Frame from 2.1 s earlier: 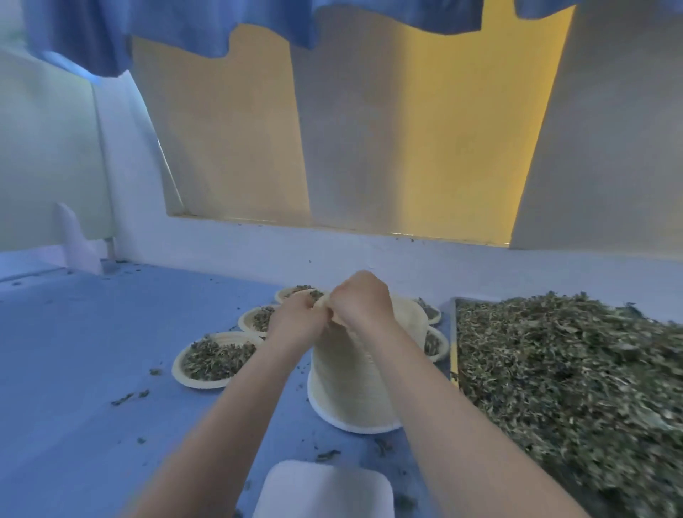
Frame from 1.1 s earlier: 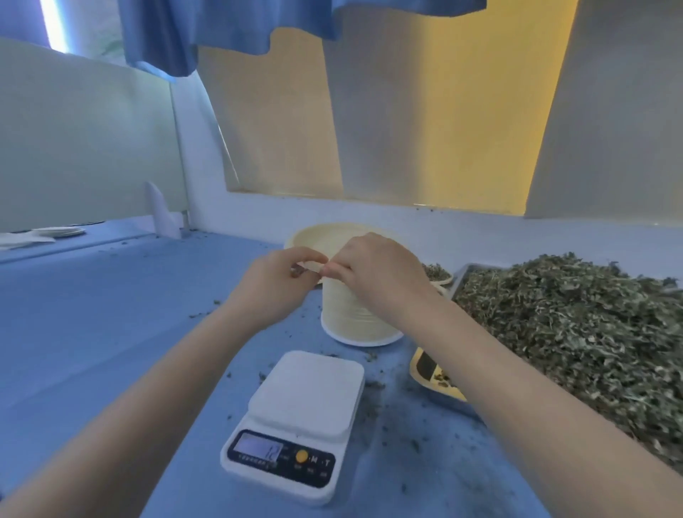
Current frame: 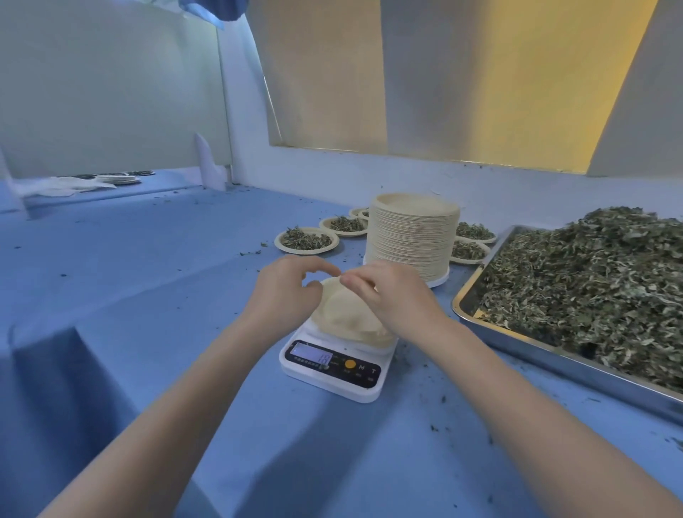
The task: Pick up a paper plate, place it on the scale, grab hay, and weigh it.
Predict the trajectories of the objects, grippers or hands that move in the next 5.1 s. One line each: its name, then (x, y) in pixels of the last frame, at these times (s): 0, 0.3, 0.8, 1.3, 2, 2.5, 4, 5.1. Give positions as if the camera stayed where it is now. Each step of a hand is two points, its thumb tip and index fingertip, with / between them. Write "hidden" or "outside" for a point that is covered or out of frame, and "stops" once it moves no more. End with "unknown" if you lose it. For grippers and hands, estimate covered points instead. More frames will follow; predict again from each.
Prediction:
handful of dried green hay: hidden hidden hidden (517, 300) (512, 296) (506, 309) (358, 308) (358, 308)
left hand: (308, 281)/(341, 270) (321, 280)/(352, 276) (411, 281)/(423, 275) (506, 317)/(507, 295) (501, 334)/(499, 292) (508, 335)/(489, 283) (339, 267)/(354, 253) (335, 273)/(350, 267)
right hand: (343, 273)/(342, 289) (346, 276)/(343, 281) (419, 281)/(412, 283) (540, 293)/(517, 271) (532, 297)/(499, 279) (510, 332)/(496, 291) (361, 270)/(350, 251) (356, 275)/(349, 270)

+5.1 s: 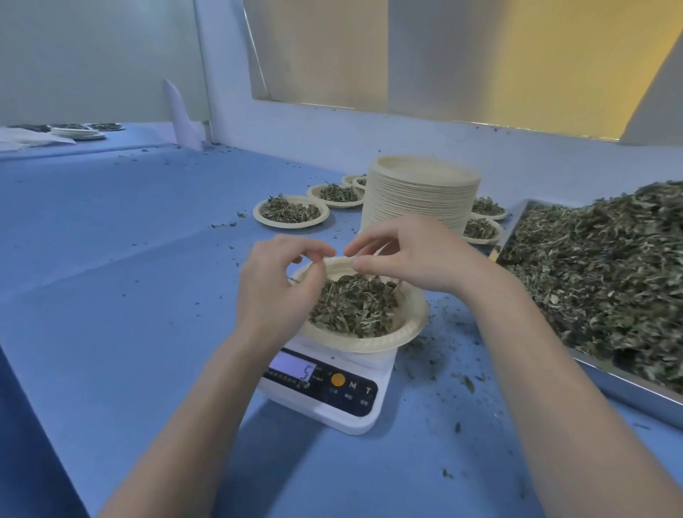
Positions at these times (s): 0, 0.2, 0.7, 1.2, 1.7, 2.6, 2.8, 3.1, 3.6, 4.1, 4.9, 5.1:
small clump of dried green hay: hidden hidden (516, 274) (508, 288) (532, 254) (390, 237) (384, 237) (374, 242) (329, 275) (357, 234) (365, 234) (364, 234)
left hand: (321, 259)/(342, 252) (415, 249)/(431, 234) (514, 285)/(516, 262) (495, 287)/(501, 261) (515, 264)/(521, 233) (289, 247)/(316, 226) (292, 243)/(308, 235) (292, 257)/(303, 249) (294, 263)/(309, 252) (291, 260)/(304, 249) stops
right hand: (349, 262)/(339, 255) (423, 253)/(413, 249) (515, 293)/(499, 264) (494, 310)/(489, 286) (531, 257)/(517, 252) (357, 226)/(362, 239) (346, 229)/(356, 241) (335, 235)/(346, 246) (297, 286)/(315, 269) (339, 208)/(340, 201) (341, 209)/(372, 233) (340, 211)/(371, 235)

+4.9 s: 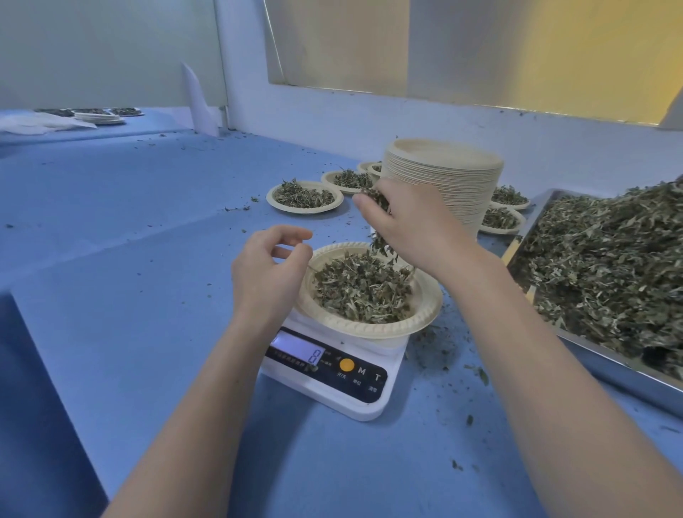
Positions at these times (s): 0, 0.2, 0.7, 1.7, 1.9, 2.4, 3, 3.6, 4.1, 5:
beige paper plate: (367, 290) (367, 290) (367, 290) (367, 290) (367, 290) (367, 290) (367, 290) (367, 290) (355, 277) (303, 115)
handful of dried green hay: (362, 287) (362, 287) (362, 287) (362, 287) (362, 287) (362, 287) (362, 287) (362, 287) (350, 275) (303, 112)
small clump of dried green hay: (379, 217) (378, 217) (385, 215) (389, 210) (395, 204) (604, 223) hidden hidden hidden hidden
pinch of dried green hay: hidden hidden hidden (326, 212) (348, 191) (567, 209) hidden hidden hidden hidden
left hand: (304, 242)/(315, 232) (304, 243)/(315, 231) (335, 246)/(338, 232) (346, 208)/(354, 205) (375, 186)/(387, 184) (591, 203)/(594, 201) (506, 238)/(515, 254) (322, 239)/(337, 237) (286, 246)/(288, 264) (263, 101)/(271, 112)
right hand: (355, 191)/(386, 216) (353, 192)/(385, 218) (360, 190)/(390, 215) (367, 181)/(389, 211) (377, 169)/(395, 202) (588, 186)/(625, 221) (509, 218)/(514, 254) (348, 239)/(359, 247) (411, 253)/(432, 269) (344, 116)/(345, 120)

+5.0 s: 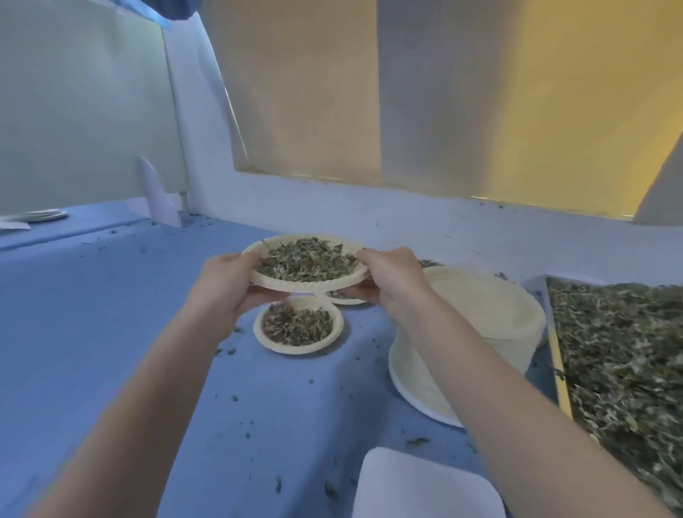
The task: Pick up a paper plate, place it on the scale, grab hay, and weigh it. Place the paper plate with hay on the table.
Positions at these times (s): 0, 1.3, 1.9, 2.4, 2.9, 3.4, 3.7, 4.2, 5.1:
beige paper plate: (307, 264) (456, 287) (460, 284) stops
beige paper plate: (478, 302) (478, 302) (478, 302) (478, 302) (478, 302) (470, 291) (477, 291) (492, 376) (406, 510)
handful of dried green hay: (307, 261) (456, 286) (461, 281) stops
left hand: (260, 253)/(269, 264) (427, 287)/(429, 285) (451, 210)/(466, 207) (601, 314)/(625, 311) outside (506, 321)/(488, 335) (530, 299)/(507, 313) (557, 471)/(547, 476) (329, 508)/outside
right hand: (355, 259)/(357, 265) (494, 290)/(494, 296) (481, 212)/(476, 216) (581, 300)/(570, 303) outside (507, 318)/(486, 327) (519, 294)/(499, 306) (581, 485)/(537, 466) (452, 499)/(425, 486)

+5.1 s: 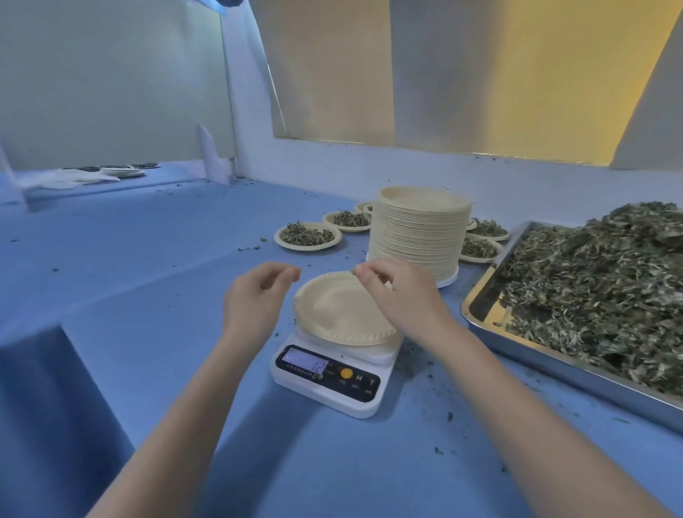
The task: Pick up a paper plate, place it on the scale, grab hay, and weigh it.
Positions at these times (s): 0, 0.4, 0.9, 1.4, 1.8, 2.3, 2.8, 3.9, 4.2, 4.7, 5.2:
handful of dried green hay: hidden hidden hidden hidden hidden (636, 345) (614, 337) (607, 331) (532, 273) (358, 300) (386, 305)
left hand: (290, 266)/(302, 273) (297, 285)/(287, 276) (343, 279)/(345, 262) (285, 290)/(282, 278) (472, 289)/(476, 259) (605, 353)/(564, 319) (583, 349)/(576, 309) (571, 335)/(591, 321) (499, 283)/(514, 274) (358, 284)/(363, 236) (304, 262)/(320, 242)
right hand: (357, 265)/(350, 273) (354, 275)/(349, 286) (353, 289)/(349, 283) (360, 368)/(352, 292) (444, 337)/(435, 267) (643, 393)/(641, 325) (616, 364)/(609, 316) (585, 353)/(574, 313) (507, 296)/(498, 249) (379, 303)/(367, 256) (357, 271)/(346, 261)

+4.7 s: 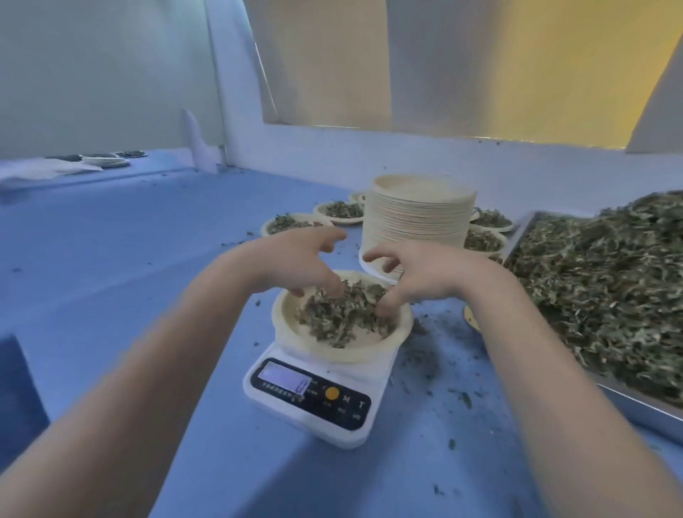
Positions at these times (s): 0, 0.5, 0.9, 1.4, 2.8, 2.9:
handful of dried green hay: (344, 310) (377, 316) stops
left hand: (346, 288)/(352, 231) (285, 262)/(302, 240) (280, 274)/(288, 255) (386, 259)/(406, 239) (525, 343)/(516, 317) (522, 347)/(518, 320)
right hand: (370, 309)/(357, 254) (345, 273)/(332, 262) (353, 274)/(344, 268) (397, 270)/(377, 266) (563, 315)/(518, 306) (582, 321)/(528, 320)

